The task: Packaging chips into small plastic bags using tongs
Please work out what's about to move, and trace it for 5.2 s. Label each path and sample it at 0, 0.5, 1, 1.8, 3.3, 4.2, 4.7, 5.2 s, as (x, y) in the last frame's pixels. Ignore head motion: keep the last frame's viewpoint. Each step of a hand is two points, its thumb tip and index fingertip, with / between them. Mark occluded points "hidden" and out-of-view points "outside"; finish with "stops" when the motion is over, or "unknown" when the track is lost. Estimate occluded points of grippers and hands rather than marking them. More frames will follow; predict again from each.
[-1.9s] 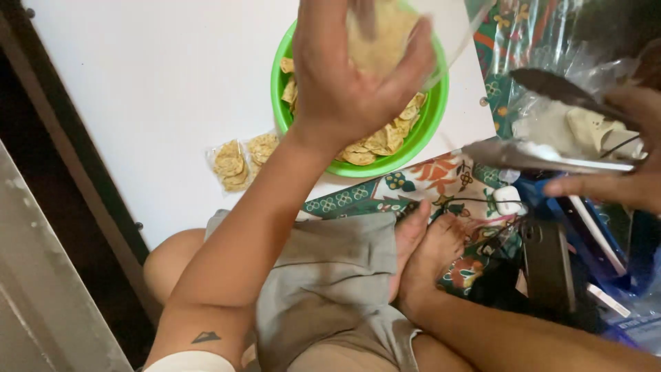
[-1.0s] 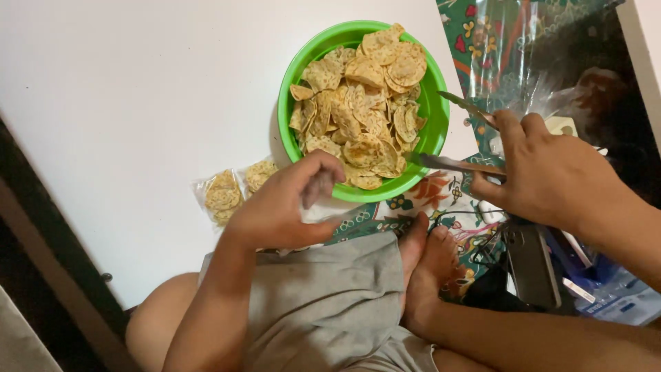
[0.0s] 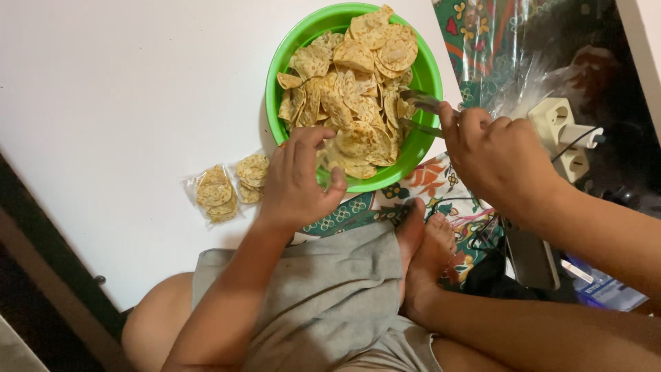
metal tongs: (439, 118) (461, 120) (467, 164) (475, 110) (464, 113) (425, 182) (424, 181) (437, 167)
clear plastic bag: (333, 160) (333, 158) (346, 149) (338, 151) (336, 154) (361, 167) (372, 169) (353, 158)
round yellow chip: (405, 107) (406, 103) (375, 140) hidden hidden hidden hidden hidden
round yellow chip: hidden hidden hidden (402, 103) (398, 110) (361, 158) (370, 164) hidden
left hand: (333, 169)/(327, 129) (336, 165)/(328, 124) (349, 162)/(338, 119) (349, 164)/(332, 125) (346, 163)/(331, 125) (370, 178)/(363, 140) (390, 190)/(377, 139) (370, 176)/(355, 126)
right hand: (468, 135)/(452, 92) (490, 140)/(487, 118) (520, 185)/(493, 160) (497, 140)/(506, 90) (486, 124)/(483, 116) (468, 207)/(442, 169) (460, 212)/(451, 168) (470, 197)/(465, 154)

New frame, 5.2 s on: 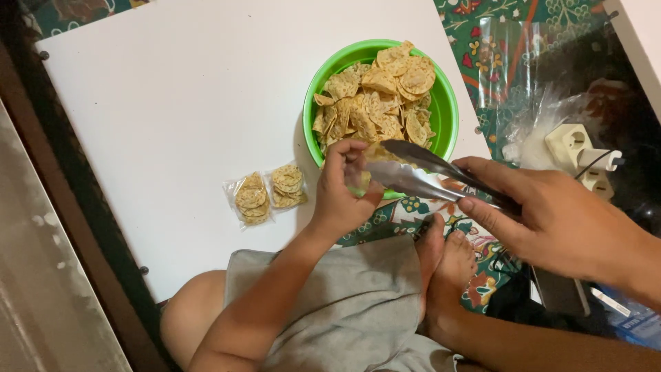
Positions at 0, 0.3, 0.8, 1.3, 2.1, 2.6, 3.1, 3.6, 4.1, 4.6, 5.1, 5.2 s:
metal tongs: (439, 181) (450, 183) (437, 174) (525, 158) (510, 106) (471, 149) (454, 163) (469, 167) (453, 157) (457, 148) (479, 143) (486, 135)
clear plastic bag: (362, 174) (398, 195) (425, 228) (424, 210) (378, 145) (352, 125) (351, 132) (348, 129) (348, 125) stops
round yellow chip: hidden hidden hidden hidden (318, 151) (300, 145) (302, 149) (297, 149) (299, 146) stops
left hand: (378, 191)/(363, 145) (394, 194)/(397, 176) (437, 256)/(430, 197) (358, 169)/(405, 165) (301, 132)/(323, 122) (279, 125)/(298, 117) (281, 127)/(300, 121) (275, 127)/(295, 120) (278, 126)/(296, 118) stops
right hand: (470, 208)/(465, 169) (457, 231)/(458, 161) (451, 213)/(442, 164) (476, 202)/(489, 115) (503, 153)/(519, 120) (486, 177)/(492, 140) (469, 190)/(478, 154) (502, 192)/(499, 157) (470, 180)/(468, 144) (478, 167)/(479, 146) (505, 159)/(507, 149) (506, 155)/(511, 143)

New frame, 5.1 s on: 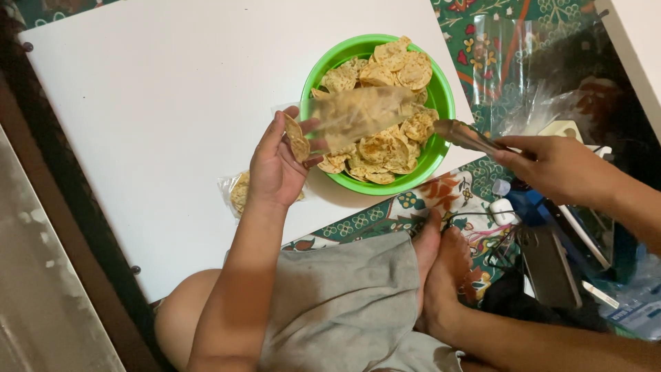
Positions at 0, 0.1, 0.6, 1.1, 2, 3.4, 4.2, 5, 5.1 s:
metal tongs: (478, 141) (485, 132) (460, 133) (458, 139) (459, 145) (507, 169) (494, 180) (473, 170) (447, 179)
clear plastic bag: (349, 119) (349, 118) (355, 122) (355, 120) (356, 121) (381, 143) (387, 162) (343, 119) (343, 118)
round yellow chip: (296, 138) (297, 137) (301, 141) (302, 139) (303, 139) (332, 154) hidden hidden hidden
browned yellow chip: hidden hidden hidden hidden hidden (432, 141) (387, 159) (296, 129) (297, 129)
left hand: (276, 118)/(293, 110) (276, 117)/(294, 111) (279, 119)/(298, 113) (282, 116)/(301, 110) (284, 117)/(303, 111) (319, 133)/(335, 123) (354, 157)/(363, 145) (281, 133)/(291, 118) (281, 132)/(292, 117)
right hand: (503, 156)/(505, 146) (505, 152)/(510, 141) (471, 151)/(480, 136) (478, 152)/(482, 148) (474, 148)/(475, 165) (563, 201)/(536, 171) (556, 210)/(527, 170) (495, 192)/(484, 162) (491, 201)/(466, 158)

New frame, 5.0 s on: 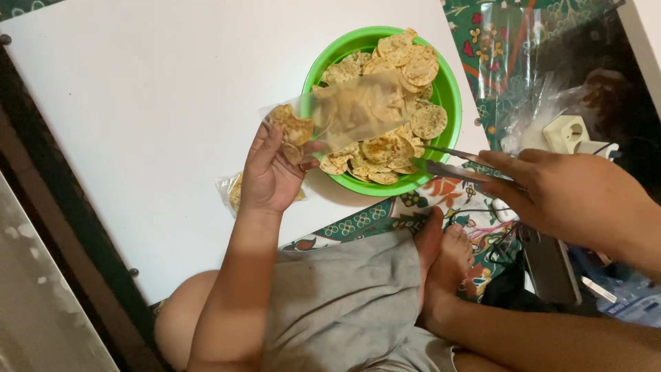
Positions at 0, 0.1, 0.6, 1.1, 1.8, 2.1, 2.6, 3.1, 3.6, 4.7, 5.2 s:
metal tongs: (475, 168) (448, 178) (414, 179) (442, 190) (503, 157) (455, 176) (499, 138) (461, 170) (452, 174) (459, 164) (427, 179)
clear plastic bag: (341, 114) (340, 112) (342, 118) (344, 120) (374, 139) (381, 154) (362, 136) (334, 130) (339, 136) (336, 128) (336, 130)
left hand: (275, 128)/(286, 112) (275, 127)/(287, 111) (280, 129)/(292, 112) (279, 130)/(292, 115) (309, 145)/(329, 122) (333, 159)/(343, 131) (312, 154)/(321, 126) (292, 151)/(295, 125) (295, 153)/(301, 126) (293, 144)/(299, 117) (293, 146)/(300, 119)
right hand: (498, 192)/(487, 160) (493, 201)/(468, 156) (465, 196)/(428, 160) (495, 209)/(463, 177) (570, 188)/(542, 149) (514, 204)/(484, 179) (567, 177)/(537, 139) (483, 189)/(483, 164) (469, 192)/(466, 169) (476, 187)/(480, 155) (444, 196)/(443, 171)

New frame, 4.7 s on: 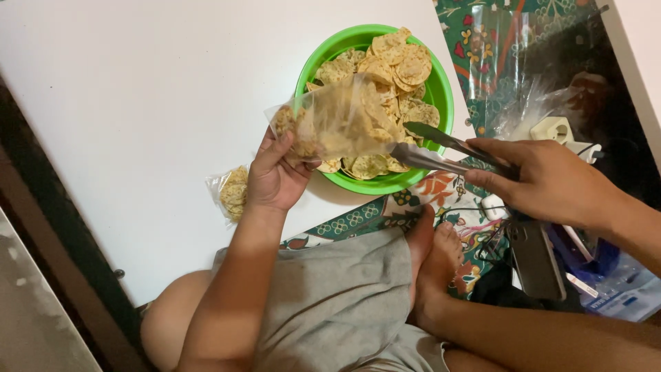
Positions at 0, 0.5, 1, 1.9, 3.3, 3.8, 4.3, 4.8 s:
metal tongs: (454, 157) (423, 173) (451, 158) (489, 99) (448, 146) (456, 148) (445, 145) (461, 138)
clear plastic bag: (333, 121) (332, 123) (321, 115) (317, 112) (330, 120) (332, 118) stops
round yellow chip: (369, 165) (369, 165) (385, 160) (430, 81) (417, 109) stops
left hand: (288, 137)/(294, 110) (289, 139)/(296, 112) (281, 136)/(284, 108) (274, 133)/(276, 105) (283, 138)/(288, 110) (284, 138)/(289, 108) (284, 137)/(287, 107) (282, 135)/(285, 103)
right hand: (472, 180)/(475, 148) (441, 189)/(439, 165) (491, 175)/(478, 155) (522, 122)/(514, 112) (467, 167)/(467, 139) (474, 165)/(473, 145) (460, 168)/(458, 135) (496, 163)/(488, 129)

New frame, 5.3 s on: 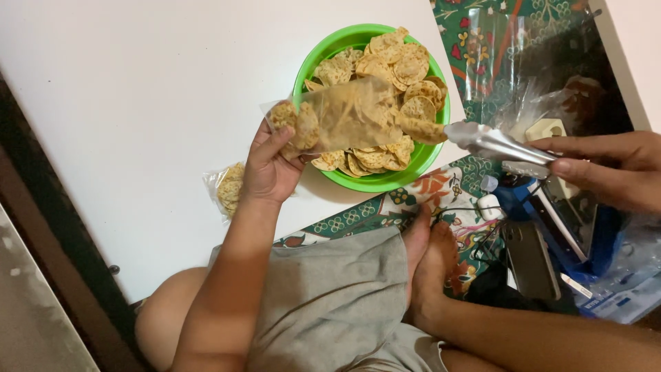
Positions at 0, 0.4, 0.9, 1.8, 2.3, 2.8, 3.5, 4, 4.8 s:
metal tongs: (506, 147) (533, 151) (450, 171) (467, 151) (452, 158) (453, 158) (512, 128) (475, 166) (479, 139)
clear plastic bag: (333, 118) (344, 126) (377, 153) (341, 119) (343, 126) (340, 122) (352, 123) (375, 152) (355, 166)
folded yellow chip: (421, 129) (441, 134) (360, 156) (310, 142) (312, 147) (310, 144) hidden hidden hidden
left hand: (287, 130)/(286, 105) (301, 137)/(301, 109) (339, 161)/(345, 129) (288, 134)/(293, 104) (294, 141)/(302, 110) (292, 137)/(301, 102) (298, 137)/(302, 108) (333, 161)/(341, 122) (310, 151)/(328, 122)
right hand: (487, 203)/(482, 205) (439, 227)/(425, 243) (492, 195)/(481, 199) (495, 175)/(493, 147) (469, 180)/(471, 150) (473, 174)/(467, 155) (583, 162)/(555, 128) (528, 195)/(505, 152) (509, 160)/(505, 132)

